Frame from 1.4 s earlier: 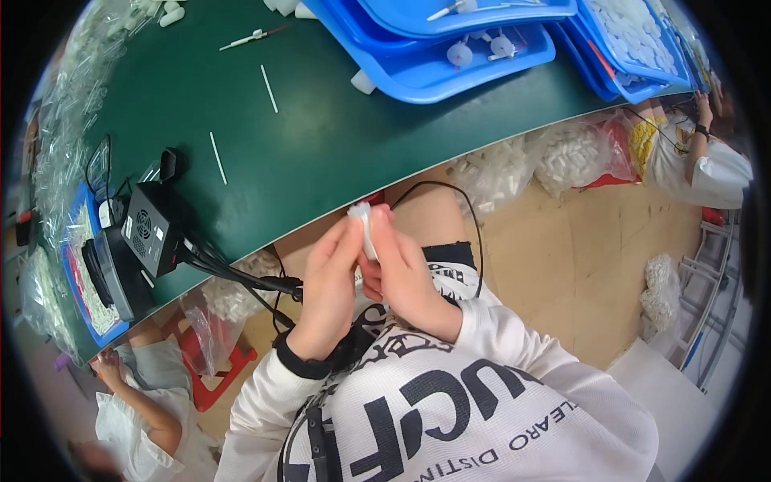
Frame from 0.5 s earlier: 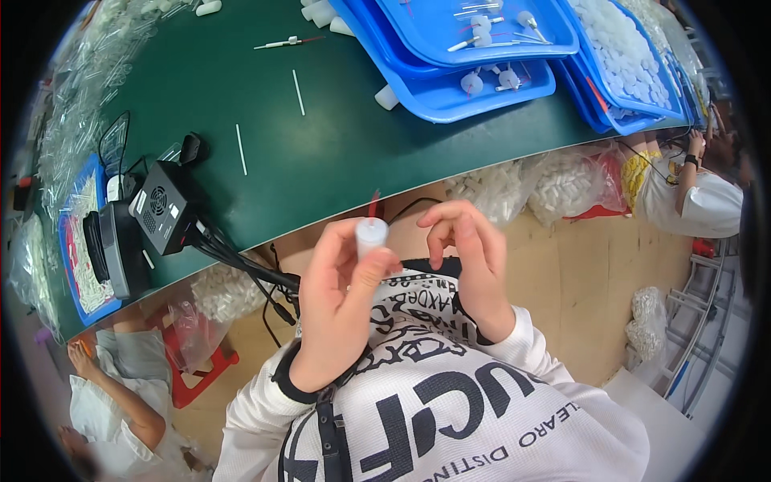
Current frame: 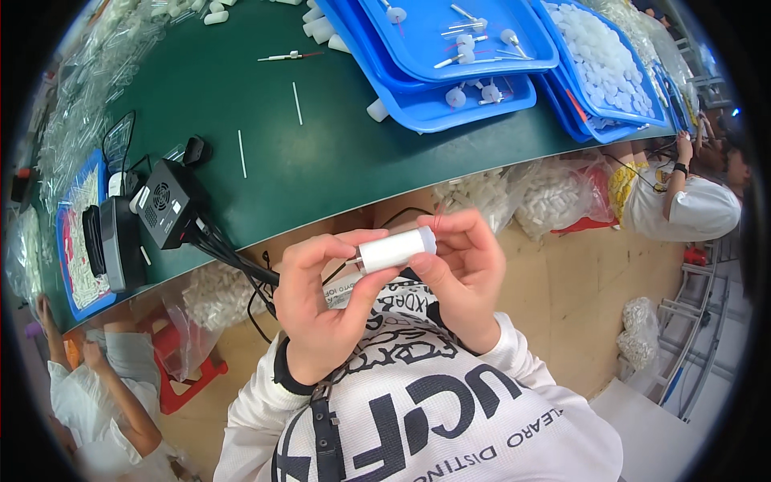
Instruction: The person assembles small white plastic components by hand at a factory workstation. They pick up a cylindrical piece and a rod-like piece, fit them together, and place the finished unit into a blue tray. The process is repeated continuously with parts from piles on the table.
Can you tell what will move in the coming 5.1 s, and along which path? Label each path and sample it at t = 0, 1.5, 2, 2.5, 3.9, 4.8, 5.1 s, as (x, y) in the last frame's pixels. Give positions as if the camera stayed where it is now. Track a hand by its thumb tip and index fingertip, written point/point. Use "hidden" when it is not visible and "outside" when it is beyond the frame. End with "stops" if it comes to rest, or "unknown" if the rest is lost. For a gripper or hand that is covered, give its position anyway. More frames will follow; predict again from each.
white round cap with stem and wires: (508, 37) (508, 37) (508, 37) (508, 5) (499, 5) stops
thin white rod: hidden hidden hidden hidden hidden (438, 47) (433, 31)
left hand: (389, 268)/(344, 244) (351, 329)/(344, 289) (375, 282)/(372, 201) (316, 296)/(303, 242) (337, 297)/(322, 253) (377, 291)/(361, 246) (380, 286)/(370, 245)
right hand: (408, 261)/(425, 217) (473, 192)/(483, 187) (551, 88)/(542, 85) (511, 11)/outside (496, 63)/(489, 51) (450, 50)/(447, 43) (448, 32)/(449, 25)

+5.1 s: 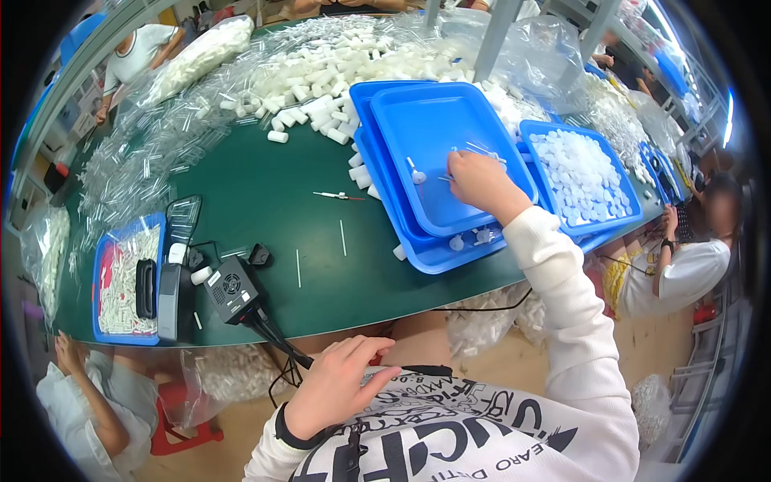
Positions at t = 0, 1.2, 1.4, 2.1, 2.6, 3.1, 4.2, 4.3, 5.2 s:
white round cap with stem and wires: (418, 176) (418, 176) (416, 174) (382, 296) (364, 343) (370, 342) (378, 333) (377, 333) (383, 334)
thin white rod: (445, 178) hidden hidden hidden (444, 323) (412, 341) (424, 335) (421, 334) (423, 341)
left hand: (394, 373)/(389, 346) (402, 346)/(398, 330) (407, 343)/(403, 328) (375, 302)/(390, 283) (374, 349)/(373, 337) (380, 347)/(378, 333) (375, 349)/(367, 325) (374, 347)/(367, 327) (378, 342)/(375, 324)
right hand: (455, 179)/(457, 173) (415, 169)/(428, 175) (423, 180)/(434, 177) (390, 309)/(393, 306) (448, 325)/(422, 306) (418, 344)/(419, 331) (431, 335)/(433, 327) (428, 335)/(433, 331) (419, 339)/(425, 349)

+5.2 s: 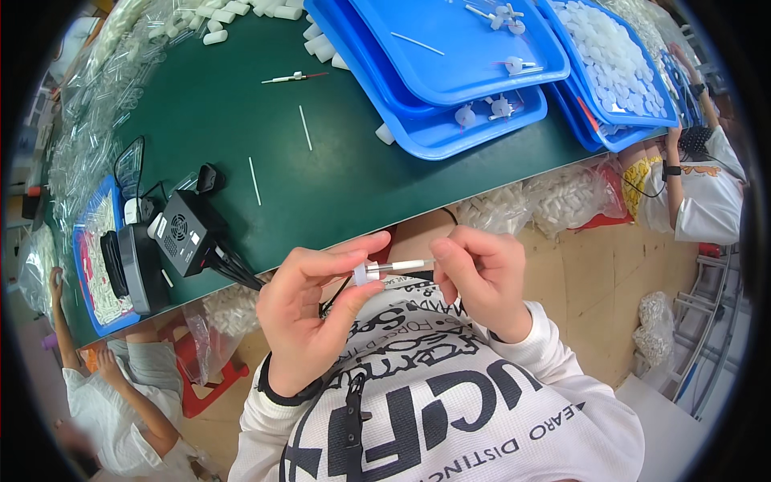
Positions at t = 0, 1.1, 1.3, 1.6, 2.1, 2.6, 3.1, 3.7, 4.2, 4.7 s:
white round cap with stem and wires: (365, 272) (363, 261) (364, 261) (367, 270) (361, 259) (368, 266) (359, 262) (361, 274) (361, 266) (368, 256)
thin white rod: (429, 263) (433, 253) (424, 253) (427, 256) (425, 252) (424, 261) (428, 250) (410, 267) hidden hidden
right hand: (423, 262)/(433, 274) (436, 241)/(430, 254) (436, 255)/(430, 259) (436, 250)/(441, 285) (433, 252)/(432, 260) (433, 255)/(433, 264) (440, 246)/(438, 255) (418, 270)/(416, 276) (408, 259)/(409, 267) (428, 236)/(426, 250)

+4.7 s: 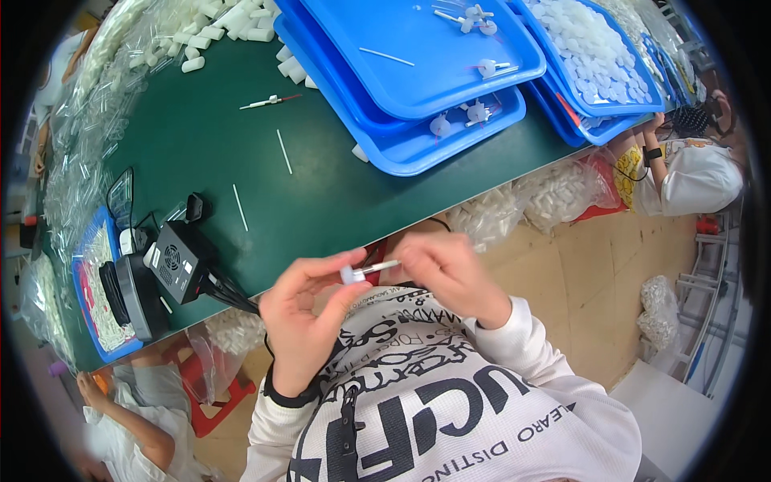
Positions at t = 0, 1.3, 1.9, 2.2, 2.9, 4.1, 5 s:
white round cap with stem and wires: (352, 275) (272, 200) stops
white round cap with stem and wires: (440, 125) (389, 237) (271, 207) (301, 169) (295, 175) stops
white round cap with stem and wires: (477, 113) (477, 113) (477, 113) (451, 136) (359, 221) (249, 142) (248, 138)
white round cap with stem and wires: (473, 13) (473, 13) (473, 13) (473, 13) (473, 13) outside (301, 223)
left hand: (357, 283)/(343, 260) (382, 220)/(388, 201) (286, 206)/(272, 194) (323, 198)/(300, 168) (362, 225)/(382, 220) (263, 168)/(243, 140) (317, 230)/(315, 208)
right hand: (409, 251)/(409, 264) (418, 248)/(436, 236) (481, 127)/(495, 124) (473, 115)/(495, 118) (374, 267)/(380, 246) outside (493, 117)/(496, 116)

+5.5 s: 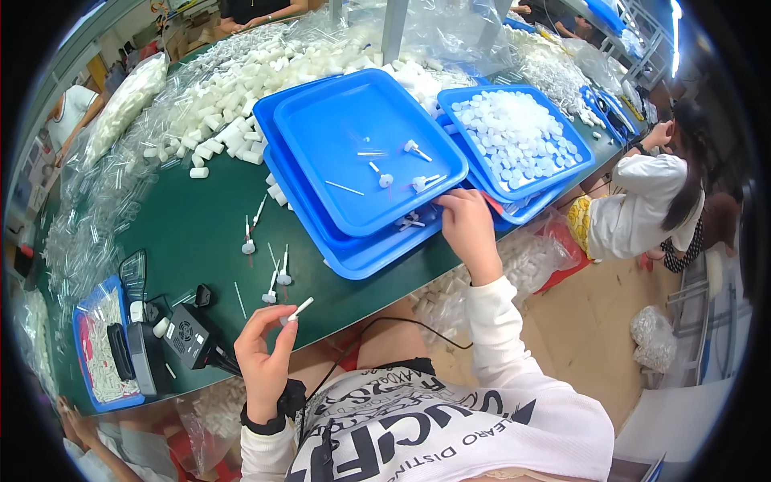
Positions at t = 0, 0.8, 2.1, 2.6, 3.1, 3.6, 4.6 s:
white round cap with stem and wires: (287, 319) (279, 317) hidden (285, 332) (321, 338) (302, 335) (296, 326)
thin white rod: hidden hidden (314, 309) (334, 306) (336, 331) (353, 327) (338, 319)
left hand: (292, 326)/(291, 311) (280, 321)/(280, 310) (303, 331)/(302, 348) (289, 333)/(306, 323) (321, 338)/(321, 322) (312, 340)/(292, 322) (307, 332)/(304, 317)
right hand: (446, 208)/(438, 205) (417, 211)/(424, 204) (336, 317)/(337, 316) (342, 311)/(335, 299) (344, 326)/(340, 321) (351, 324)/(343, 316) (346, 320)/(344, 315)

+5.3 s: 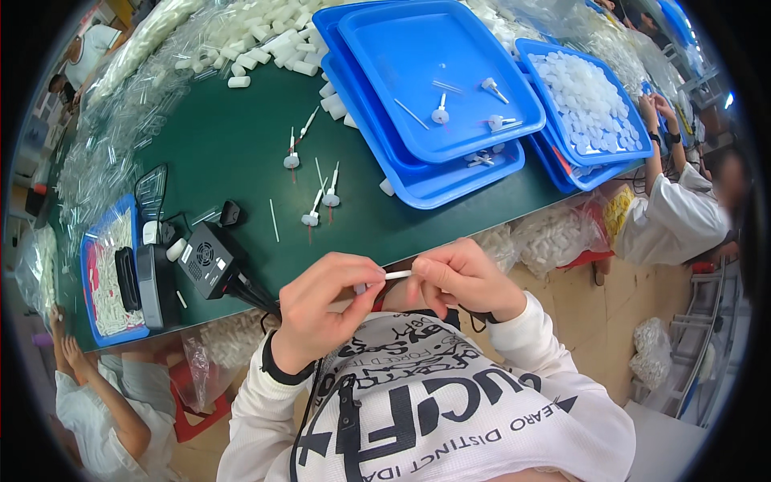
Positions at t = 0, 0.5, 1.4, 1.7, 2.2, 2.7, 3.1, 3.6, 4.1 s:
white round cap with stem and wires: (364, 284) (372, 289) (356, 291) (373, 289) (343, 281) (270, 179) (297, 161) stops
white round cap with stem and wires: (489, 84) (489, 84) (489, 84) (489, 84) (489, 84) (489, 84) (488, 86) (434, 155) (399, 188)
left hand: (373, 280)/(373, 273) (378, 290)/(380, 283) (365, 293)/(366, 285) (365, 291)/(372, 288) (351, 286)/(352, 273) (296, 202)/(285, 173) (299, 213)/(283, 177) (382, 234)/(371, 180) (386, 216)/(384, 173)
right hand: (419, 270)/(412, 292) (423, 272)/(423, 292) (405, 276)/(406, 290) (402, 275)/(405, 297) (412, 270)/(412, 283) (533, 113)/(534, 120) (502, 98)/(502, 95) (465, 169)/(463, 159) (444, 187)/(439, 175)

